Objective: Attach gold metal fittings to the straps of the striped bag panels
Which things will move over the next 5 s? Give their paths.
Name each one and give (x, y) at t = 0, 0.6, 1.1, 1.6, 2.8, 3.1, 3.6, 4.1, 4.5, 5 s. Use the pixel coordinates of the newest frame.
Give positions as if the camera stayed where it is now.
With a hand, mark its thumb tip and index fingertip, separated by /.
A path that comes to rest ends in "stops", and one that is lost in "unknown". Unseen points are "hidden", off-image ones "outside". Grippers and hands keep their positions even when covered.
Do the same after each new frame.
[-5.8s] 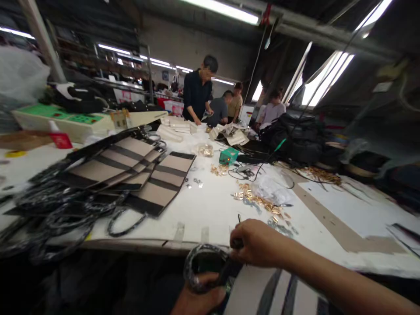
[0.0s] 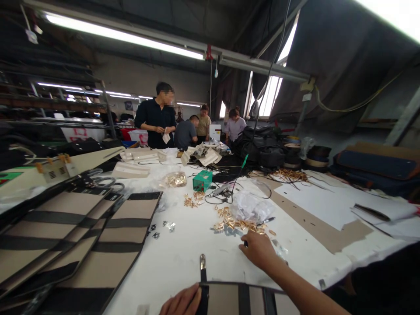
beige and black striped bag panel: hidden hidden outside outside (259, 306) outside (258, 307) (255, 291) outside outside
awl-like hand tool with pale handle: hidden hidden (252, 301) outside hidden hidden hidden hidden (235, 293) (215, 277)
small metal fitting plate: hidden (248, 230) (214, 282) (207, 287) hidden hidden hidden hidden (208, 296) (206, 293)
right hand: (243, 246)/(243, 246) (252, 233)/(248, 236) (221, 277)/(216, 275) (213, 292)/(212, 297) (213, 294)/(208, 294) (212, 293)/(211, 296) (214, 295)/(209, 293) (212, 293)/(207, 291) (226, 251)/(229, 268) (221, 250)/(225, 270)

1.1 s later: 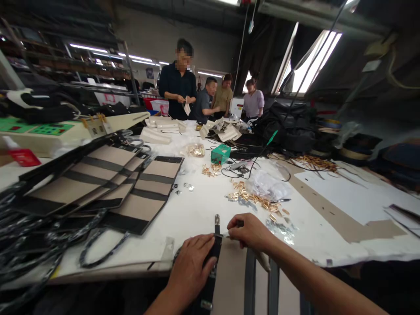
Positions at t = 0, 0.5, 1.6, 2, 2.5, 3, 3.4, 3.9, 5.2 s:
beige and black striped bag panel: (256, 287) (251, 297) (263, 260) (251, 302) (263, 261) (261, 250) (253, 291) (248, 288) (243, 289)
awl-like hand tool with pale handle: (260, 255) (250, 271) hidden hidden hidden hidden (246, 246) (230, 230) (218, 222)
small metal fitting plate: (226, 234) (219, 237) hidden hidden hidden hidden (220, 243) (218, 240) hidden
left hand: (210, 257)/(216, 239) (210, 259)/(215, 239) (206, 255)/(214, 237) (212, 255)/(216, 238) (207, 243)/(209, 226) (206, 241)/(211, 238) (215, 241)/(212, 243) (216, 239)/(213, 241) (216, 241)/(209, 242)
right hand: (233, 232)/(228, 230) (224, 241)/(223, 244) (223, 242)/(219, 242) (224, 242)/(222, 244) (224, 244)/(220, 242) (223, 242)/(218, 240) (241, 213)/(242, 227) (238, 211)/(239, 228) (209, 215)/(215, 232)

